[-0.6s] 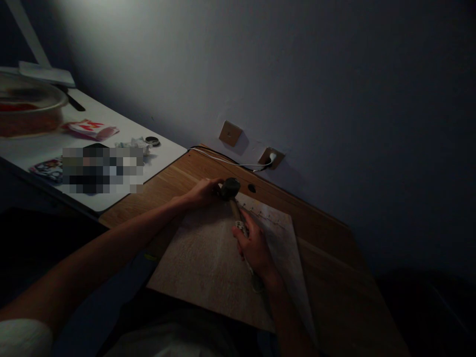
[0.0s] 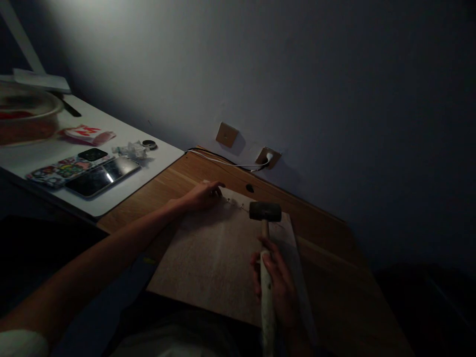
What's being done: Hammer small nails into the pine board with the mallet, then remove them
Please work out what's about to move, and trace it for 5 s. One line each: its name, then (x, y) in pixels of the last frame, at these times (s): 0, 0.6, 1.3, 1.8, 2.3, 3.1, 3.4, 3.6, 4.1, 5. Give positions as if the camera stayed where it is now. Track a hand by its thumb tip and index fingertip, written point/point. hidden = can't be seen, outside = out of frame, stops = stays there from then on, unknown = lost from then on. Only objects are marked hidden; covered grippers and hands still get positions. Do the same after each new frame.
black mallet with pale handle: (266, 256) (258, 263) (369, 314) (369, 314) (369, 314) (246, 255) (246, 256) (261, 266) (279, 274) (279, 274)
square pine board: (229, 258) (229, 258) (253, 256) (339, 295) (342, 299) (239, 250) (235, 247) (242, 249) stops
small metal nail: (221, 196) (225, 195) (225, 195) (225, 195) (225, 195) (225, 195) (225, 195) (225, 195) (225, 195) (234, 177)
small metal nail: (277, 220) (277, 220) (277, 220) (277, 220) (277, 220) (277, 220) (277, 220) (277, 220) (277, 220) (295, 203)
left hand: (215, 199)/(225, 189) (201, 227)/(207, 216) (214, 244)/(222, 237) (298, 311)/(304, 290) (312, 312)/(310, 293) (197, 219)/(197, 218) (205, 220)/(209, 211) (206, 224)/(211, 214) (213, 218)/(219, 207) (233, 176)/(231, 179)
right hand: (262, 249)/(259, 236) (259, 255)/(251, 258) (295, 289)/(291, 278) (383, 325)/(375, 320) (413, 339)/(420, 344) (278, 269)/(263, 246) (258, 255)/(242, 248) (273, 261)/(257, 258) (292, 251)/(276, 239) (301, 199)/(297, 204)

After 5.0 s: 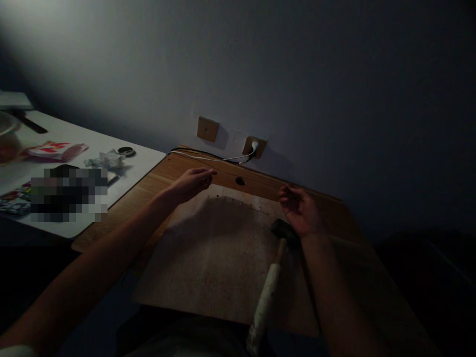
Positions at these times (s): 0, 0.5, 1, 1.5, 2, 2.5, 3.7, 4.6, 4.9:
small metal nail: (225, 199) (225, 199) (225, 199) (225, 199) (226, 197) (227, 188) hidden hidden hidden
small metal nail: (251, 205) (251, 205) (251, 205) (251, 205) (251, 201) (250, 196) hidden hidden hidden
small metal nail: (260, 208) (259, 206) (260, 203) (257, 196) hidden hidden hidden hidden hidden
left hand: (216, 172)/(215, 176) (217, 200)/(219, 197) (217, 197)/(215, 198) (221, 183)/(219, 188) (223, 199)/(222, 201) (227, 180)/(225, 189) (244, 193)/(242, 202) (247, 249)/(252, 242) (225, 249)/(229, 239)
right hand: (288, 186)/(286, 193) (258, 206)/(260, 208) (260, 200)/(262, 204) (255, 189)/(258, 199) (249, 199)/(252, 200) (248, 190)/(252, 197) (239, 197)/(232, 197) (308, 257)/(303, 251) (303, 279)/(298, 269)

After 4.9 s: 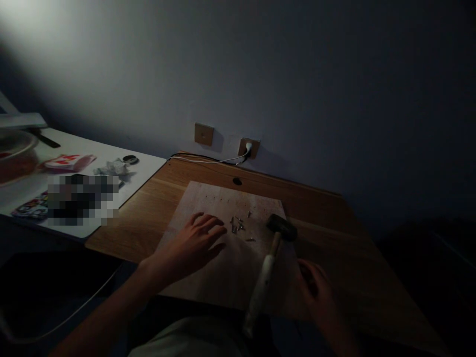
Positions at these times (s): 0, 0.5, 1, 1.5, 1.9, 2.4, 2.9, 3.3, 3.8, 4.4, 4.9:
black mallet with pale handle: (269, 260) (269, 260) (269, 260) (269, 260) (269, 260) (283, 269) (285, 271) (286, 271) (299, 274) (308, 277) (308, 277)
square pine board: (229, 247) (216, 241) (178, 228) (202, 238) (234, 253) stops
small metal nail: hidden hidden hidden hidden hidden hidden hidden (239, 216) (255, 211) (276, 208) (278, 209)
left hand: (222, 243)/(225, 233) (164, 241)/(170, 230) (125, 219)/(127, 217) (150, 237)/(157, 236) (183, 247)/(189, 240) (243, 244)/(252, 227) (241, 235)/(250, 231) (232, 230)/(237, 230) (244, 218)/(252, 220) (268, 212)/(276, 212) (269, 213)/(277, 214)
right hand: (298, 269)/(294, 261) (281, 265)/(279, 260) (235, 254)/(235, 243) (266, 257)/(265, 251) (308, 273)/(309, 269) (279, 272)/(280, 254) (283, 272)/(288, 254) (284, 272)/(292, 254) (301, 273)/(302, 258) (307, 277)/(298, 268) (308, 278)/(304, 271)

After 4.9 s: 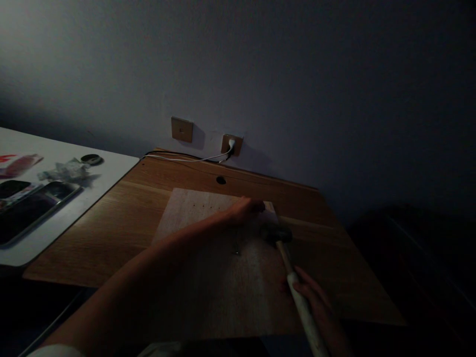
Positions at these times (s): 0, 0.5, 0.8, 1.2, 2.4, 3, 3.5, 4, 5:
black mallet with pale handle: (292, 276) (294, 276) (298, 261) (290, 251) hidden (285, 258) (285, 258) (286, 258) (275, 248)
small metal nail: hidden hidden hidden hidden hidden hidden (253, 227) (248, 206) (249, 206)
left hand: (254, 212)/(262, 213) (255, 213)/(264, 210) (254, 214)/(263, 208) (254, 214)/(262, 209) (254, 214)/(261, 210) (240, 245)/(248, 243) (246, 234)/(248, 238) (243, 210)/(248, 212) (243, 211)/(250, 207)
right hand: (292, 277)/(288, 268) (287, 274)/(286, 288) (289, 254)/(285, 256) (281, 247)/(282, 234) unknown

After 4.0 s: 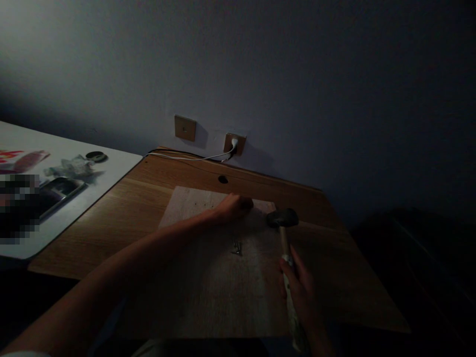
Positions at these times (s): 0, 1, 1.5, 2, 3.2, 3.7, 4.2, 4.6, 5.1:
black mallet with pale handle: (287, 259) (277, 249) (272, 245) (269, 247) (280, 259) (280, 259) (275, 252) (259, 241) (261, 245)
left hand: (244, 210)/(249, 212) (245, 210)/(252, 207) (245, 210)/(253, 205) (242, 210)/(252, 203) (235, 205)/(240, 205) (237, 209)/(245, 207) (236, 208)/(243, 207) (236, 209)/(244, 198) (229, 234)/(235, 234)

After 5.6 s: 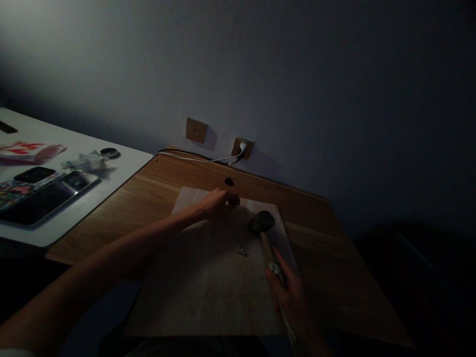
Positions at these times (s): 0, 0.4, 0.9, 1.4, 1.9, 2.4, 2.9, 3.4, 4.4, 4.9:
black mallet with pale handle: (272, 264) (270, 261) (266, 255) (256, 242) (256, 242) (259, 242) (272, 262) (274, 263) (275, 262) (272, 258)
left hand: (229, 206)/(236, 207) (230, 207)/(237, 210) (234, 209)/(238, 211) (234, 209)/(240, 202) (234, 211)/(241, 201) (230, 210)/(240, 201) (245, 248)/(244, 251) (221, 204)/(225, 205) stops
right hand: (266, 266)/(269, 246) (265, 262)/(269, 243) (258, 255)/(262, 237) (249, 239)/(253, 222) (247, 240)/(251, 223) (251, 242)/(256, 225) (266, 263)/(270, 246) (268, 260)/(272, 244) (268, 260)/(271, 245) (263, 259)/(269, 241)

